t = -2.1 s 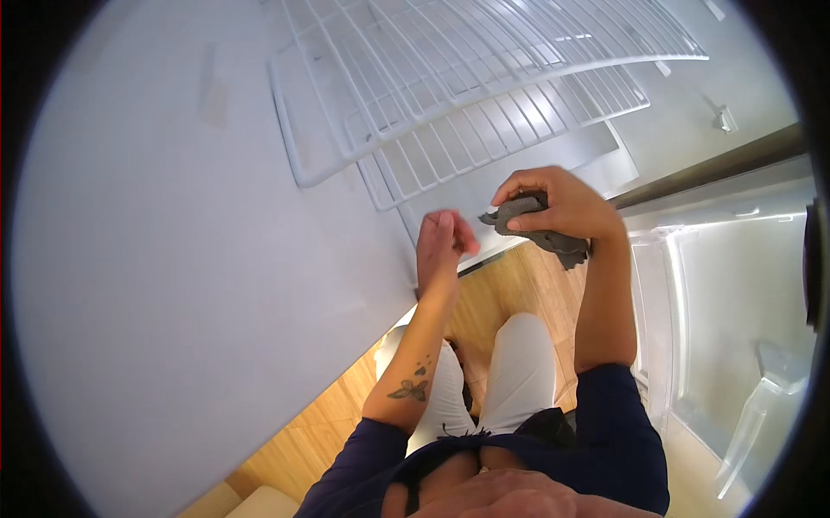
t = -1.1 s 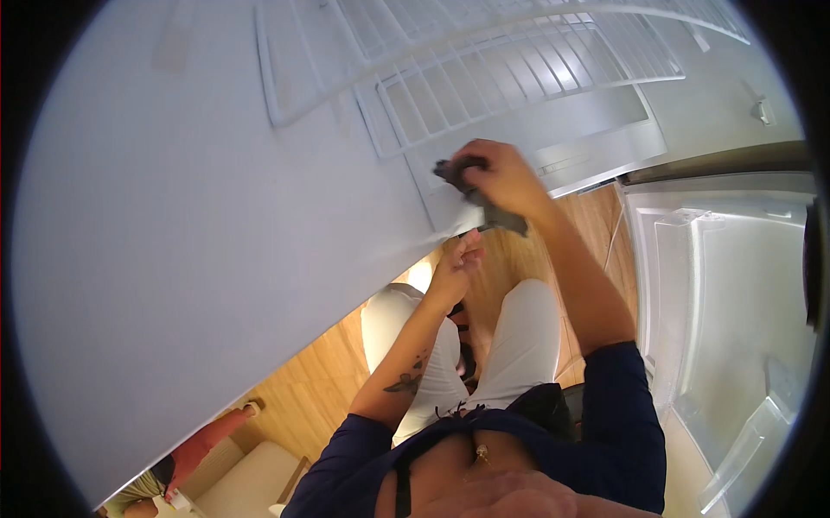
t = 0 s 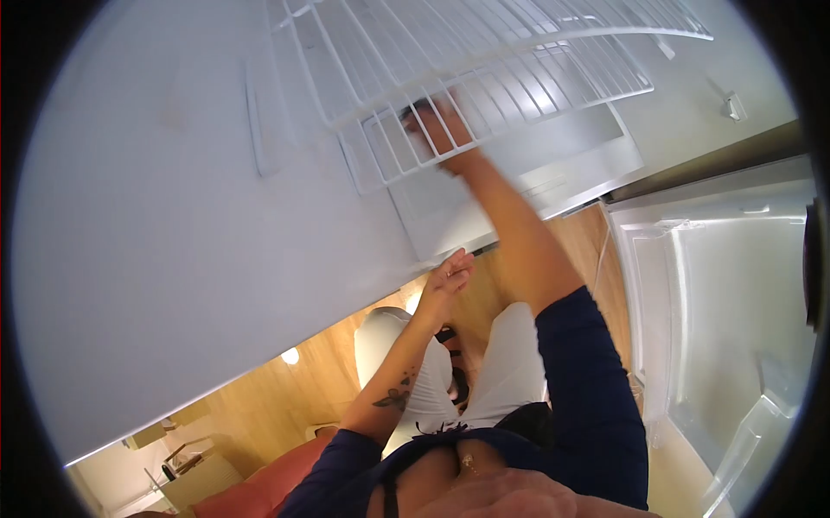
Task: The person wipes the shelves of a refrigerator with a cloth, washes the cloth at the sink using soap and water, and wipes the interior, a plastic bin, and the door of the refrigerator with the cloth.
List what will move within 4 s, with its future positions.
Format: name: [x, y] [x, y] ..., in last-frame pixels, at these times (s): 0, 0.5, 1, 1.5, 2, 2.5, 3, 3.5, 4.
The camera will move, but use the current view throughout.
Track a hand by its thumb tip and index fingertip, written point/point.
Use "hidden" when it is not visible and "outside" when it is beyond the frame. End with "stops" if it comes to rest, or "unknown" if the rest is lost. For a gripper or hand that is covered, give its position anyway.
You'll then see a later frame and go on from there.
dark grey cloth: [418, 117] [480, 109] [493, 286] [516, 83] [584, 110] [418, 153] [411, 159] [404, 101] [355, 92]
white-framed glass shelf: [503, 148] [503, 148] [503, 148] [514, 154] [515, 197] [509, 188] [504, 189] [505, 186] [514, 191]
left hand: [463, 269]/[463, 247] [440, 252]/[455, 247] [455, 269]/[462, 250] [451, 229]/[471, 230] [467, 284]/[482, 279] [464, 289]/[480, 283] [465, 289]/[486, 289] [462, 290]/[481, 290] [465, 300]/[471, 300]
right hand: [422, 125]/[415, 119] [444, 81]/[444, 79] [492, 267]/[485, 273] [514, 86]/[506, 77] [587, 123]/[580, 110] [409, 119]/[401, 111] [403, 110]/[397, 108] [404, 94]/[408, 88] [364, 107]/[362, 104]

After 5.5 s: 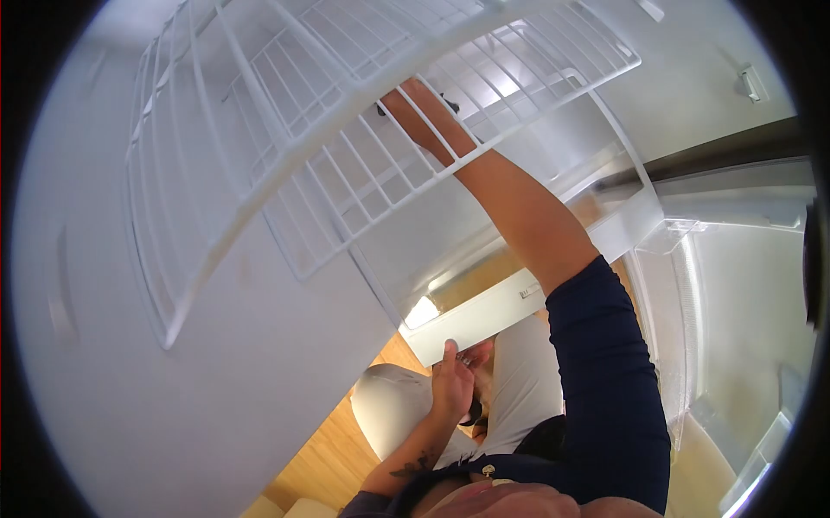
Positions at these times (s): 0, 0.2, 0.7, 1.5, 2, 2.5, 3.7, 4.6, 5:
dark grey cloth: [434, 104] [395, 109] [477, 71] [408, 122] [484, 46] [507, 92] [519, 36] [529, 66] [517, 15]
right hand: [383, 93]/[383, 83] [394, 97]/[389, 88] [464, 46]/[451, 35] [400, 95]/[392, 86] [489, 27]/[483, 15] [485, 26]/[477, 13] [479, 27]/[470, 15] [494, 20]/[482, 6] [514, 20]/[504, 6]

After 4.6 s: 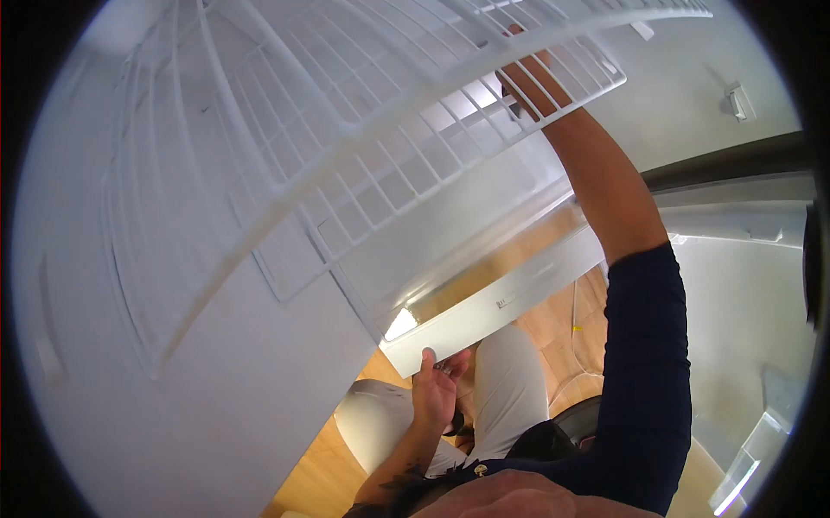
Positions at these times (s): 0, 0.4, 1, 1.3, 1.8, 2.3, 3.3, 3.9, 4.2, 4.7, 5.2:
dark grey cloth: [508, 80] [498, 29] [587, 103] [518, 391] [538, 306] [429, 285] [616, 223] [334, 248] [349, 303] [332, 227] [340, 277]
white-framed glass shelf: [467, 225] [470, 224] [464, 215] [474, 242] [474, 242] [474, 242] [459, 255] [468, 258] [467, 272] [490, 306] [491, 309]
left hand: [423, 348]/[443, 337] [424, 347]/[443, 337] [422, 350]/[447, 343] [466, 393]/[511, 365] [467, 387]/[501, 366] [368, 382]/[396, 362] [396, 365]/[397, 355] [410, 374]/[413, 359] [411, 380]/[417, 366] [435, 403]/[440, 394] [436, 406]/[442, 399]
right hand: [475, 34]/[464, 20] [496, 34]/[486, 20] [585, 122]/[586, 118] [538, 359]/[530, 354] [544, 306]/[540, 264] [438, 307]/[419, 286] [614, 203]/[611, 195] [328, 232]/[321, 219] [363, 314]/[346, 303] [335, 216]/[318, 204] [361, 271]/[343, 282]

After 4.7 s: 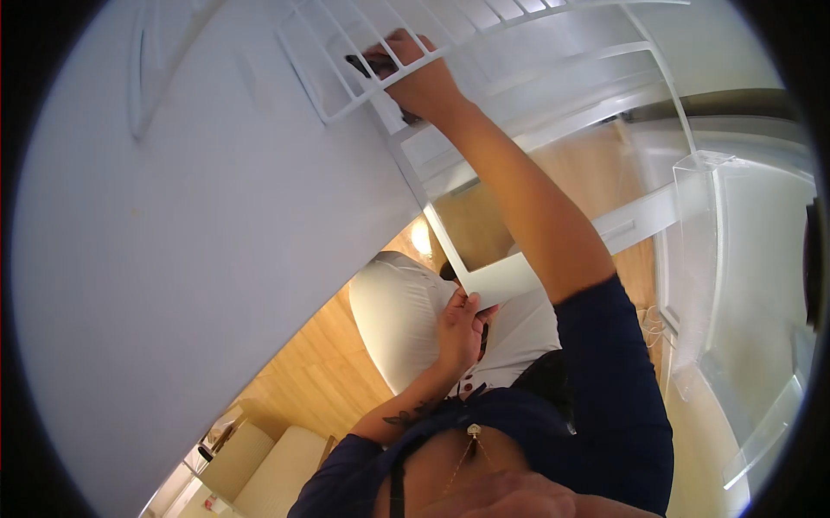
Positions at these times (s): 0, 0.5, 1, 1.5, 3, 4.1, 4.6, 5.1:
dark grey cloth: [384, 73] [385, 129] [358, 67] [419, 94] outside [362, 39] [376, 89] [547, 124]
left hand: [472, 291]/[479, 282] [473, 296]/[480, 289] [471, 305]/[476, 299] stops
right hand: [390, 61]/[371, 49] [411, 124]/[387, 136] [364, 65]/[349, 68] [405, 82]/[385, 87] outside [363, 31]/[370, 17] [366, 68]/[360, 65] [559, 101]/[545, 90]

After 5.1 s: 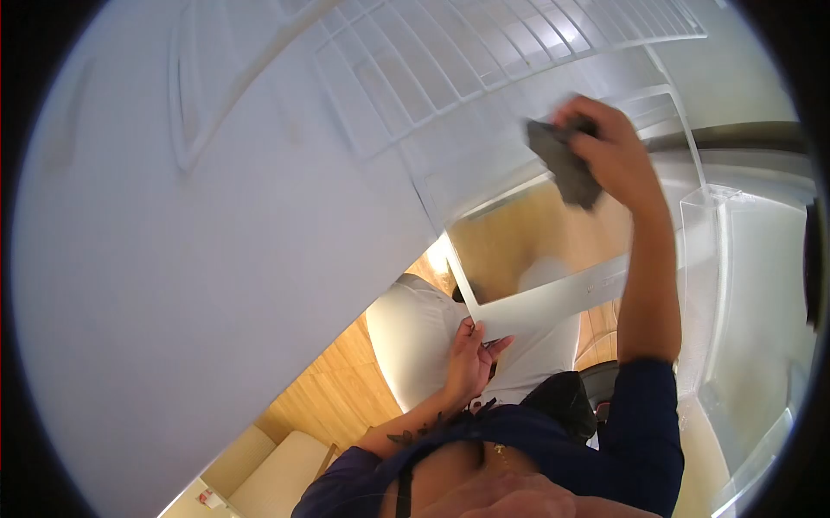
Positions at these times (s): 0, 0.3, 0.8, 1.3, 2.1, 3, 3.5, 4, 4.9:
dark grey cloth: [564, 158] [644, 332] [607, 297] [590, 246] [647, 81] [423, 198] [409, 180] [619, 170] [561, 203]
white-framed glass shelf: [568, 207] [556, 203] [563, 197] [559, 147] [550, 107] stops
clear plastic bin: hidden hidden hidden hidden hidden [590, 191] [590, 191] [590, 191] [601, 206]
left hand: [479, 322]/[485, 316] [477, 316]/[483, 310] [482, 312]/[485, 302] [457, 262]/[464, 249] [484, 277]/[494, 263] [482, 317]/[488, 304] [489, 331]/[497, 321] [495, 338]/[504, 327] [460, 368]/[480, 347]
right hand: [576, 137]/[564, 125] [658, 304]/[647, 288] [630, 273]/[630, 245] [622, 202]/[619, 182] [632, 86]/[638, 74] [436, 209]/[421, 189] [417, 190]/[407, 166] [636, 158]/[631, 146] [585, 168]/[570, 160]

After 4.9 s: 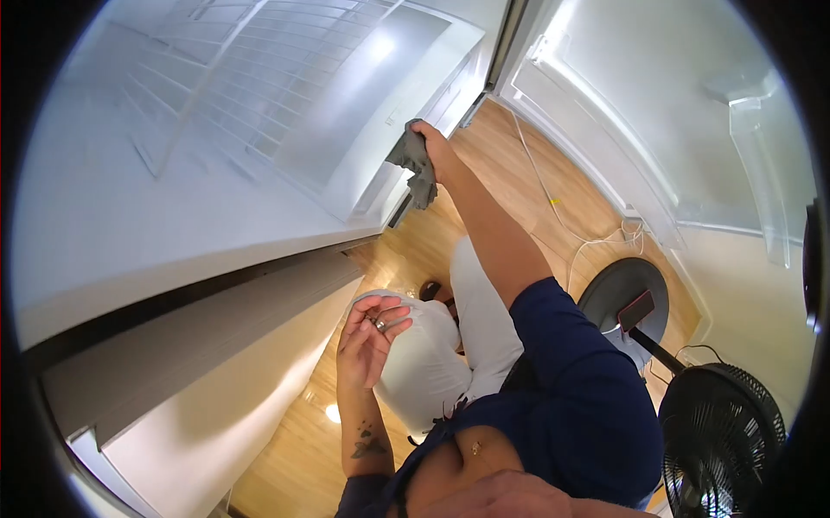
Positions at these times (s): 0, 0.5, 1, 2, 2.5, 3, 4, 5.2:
dark grey cloth: [415, 163] [491, 228] [546, 277] outside hidden [74, 434] [56, 374] hidden
clear plastic bin: [425, 136] [469, 187] [519, 221] outside hidden hidden hidden hidden
left hand: [367, 321]/[380, 297] [382, 409]/[411, 381] [338, 431]/[354, 399] outside unknown
right hand: [412, 124]/[400, 128] [492, 184]/[487, 190] [549, 245]/[544, 249] outside unknown

